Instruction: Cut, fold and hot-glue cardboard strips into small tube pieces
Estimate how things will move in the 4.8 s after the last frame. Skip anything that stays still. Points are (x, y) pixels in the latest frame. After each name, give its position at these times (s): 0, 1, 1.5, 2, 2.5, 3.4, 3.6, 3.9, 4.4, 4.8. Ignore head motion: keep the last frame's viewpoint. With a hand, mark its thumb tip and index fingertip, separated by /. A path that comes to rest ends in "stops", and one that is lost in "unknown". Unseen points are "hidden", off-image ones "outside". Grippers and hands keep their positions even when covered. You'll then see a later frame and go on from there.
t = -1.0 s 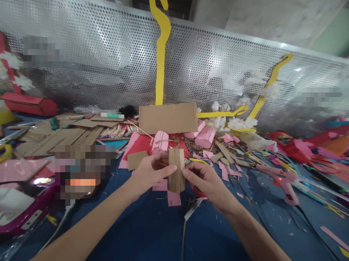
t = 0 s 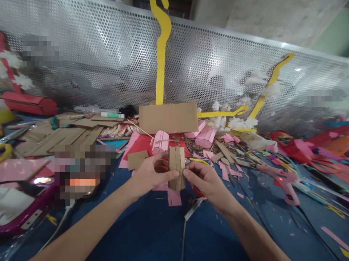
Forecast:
left hand: (180, 173)/(175, 157) (180, 171)/(174, 159) (180, 173)/(175, 160) (180, 174)/(175, 161) (178, 169)/(176, 163) (177, 172)/(175, 164) (177, 170)/(175, 164) (178, 170)/(175, 164) (178, 171)/(175, 165) (178, 169)/(177, 158)

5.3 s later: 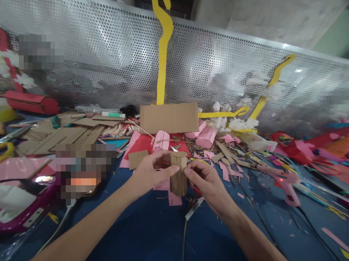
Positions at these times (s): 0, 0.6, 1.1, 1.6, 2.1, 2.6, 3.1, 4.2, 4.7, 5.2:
brown cardboard tube: (178, 174) (179, 173) (181, 179) (182, 175) (176, 160) (176, 160) (179, 160) (179, 162) (179, 165) (179, 168)
left hand: (180, 167)/(178, 156) (180, 173)/(179, 157) (181, 171)/(179, 156) (185, 186)/(183, 164) (180, 171)/(178, 154) (181, 174)/(174, 154) (169, 153)/(167, 158) (178, 167)/(175, 161) (180, 167)/(177, 162) (179, 169)/(175, 165)
right hand: (184, 168)/(187, 175) (184, 170)/(187, 177) (187, 167)/(189, 174) (191, 162)/(191, 167) (184, 168)/(187, 177) (185, 168)/(188, 177) (187, 166)/(191, 175) (188, 165)/(186, 170) (187, 166)/(187, 174) (185, 168)/(186, 177)

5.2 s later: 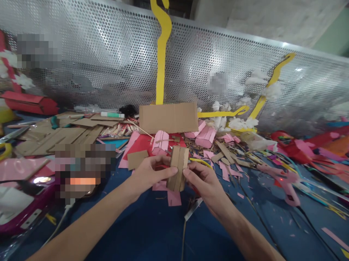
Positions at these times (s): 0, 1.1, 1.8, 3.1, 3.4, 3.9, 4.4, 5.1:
brown cardboard tube: (178, 168) (177, 170) (176, 170) (176, 170) (175, 170) (175, 171) (176, 173) (176, 175)
right hand: (184, 169)/(186, 177) (183, 170)/(183, 175) (182, 170)/(183, 176) (182, 171)/(183, 176) (179, 175)/(181, 177) (179, 175)/(181, 179) (181, 172)/(182, 182) (184, 168)/(186, 187)

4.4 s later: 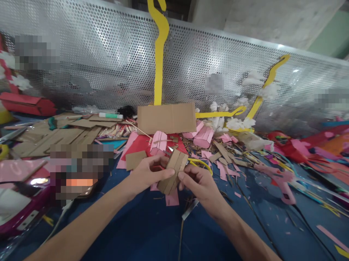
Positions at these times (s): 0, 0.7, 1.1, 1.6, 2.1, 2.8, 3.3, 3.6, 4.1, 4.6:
brown cardboard tube: (173, 173) (174, 175) (173, 178) (172, 180) (173, 180) (170, 178) (174, 176) (176, 169) (165, 150) (169, 149)
left hand: (175, 171)/(173, 167) (176, 173)/(173, 170) (176, 170)/(171, 173) (176, 173)/(173, 172) (177, 171)/(175, 169) (175, 168)/(176, 160) (178, 174)/(176, 160) (175, 172)/(172, 158) (165, 160)/(159, 149) (162, 151)/(155, 141)
right hand: (178, 172)/(179, 182) (181, 168)/(183, 187) (179, 170)/(182, 180) (178, 173)/(181, 181) (178, 173)/(182, 182) (180, 171)/(181, 178) (186, 166)/(185, 176) (196, 160)/(195, 175) (203, 156)/(199, 160) (203, 157)/(202, 176)

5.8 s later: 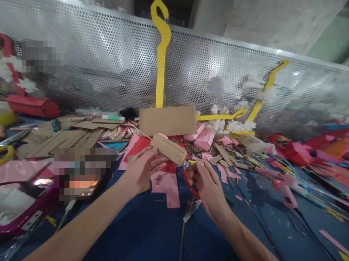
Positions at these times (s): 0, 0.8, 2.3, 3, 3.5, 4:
brown cardboard tube: (169, 149) (175, 156) (172, 160) (176, 166) (175, 166) (170, 165)
left hand: (159, 148)/(155, 149) (166, 153)/(161, 150) (169, 161)/(162, 143) (171, 167)/(171, 159) (172, 166)/(171, 159) (167, 164)/(166, 159)
right hand: (198, 161)/(197, 173) (189, 165)/(189, 176) (187, 169)/(182, 168) (195, 164)/(189, 156) (194, 163)/(189, 157) (181, 165)/(178, 157)

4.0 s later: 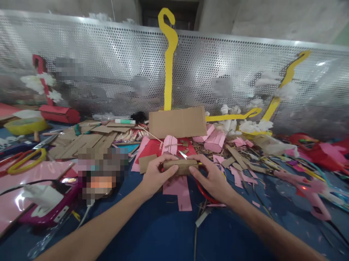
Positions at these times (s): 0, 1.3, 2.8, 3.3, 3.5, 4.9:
brown cardboard tube: (181, 167) (184, 171) (181, 171) (183, 176) (184, 176) (184, 172)
left hand: (178, 166)/(176, 161) (182, 170)/(180, 169) (181, 170)/(181, 172) (184, 176)/(185, 175) (185, 178)/(186, 175) (185, 175)/(181, 168)
right hand: (192, 167)/(188, 160) (199, 170)/(201, 170) (202, 169)/(199, 168) (197, 174)/(195, 176) (201, 171)/(201, 177) (213, 164)/(210, 173)

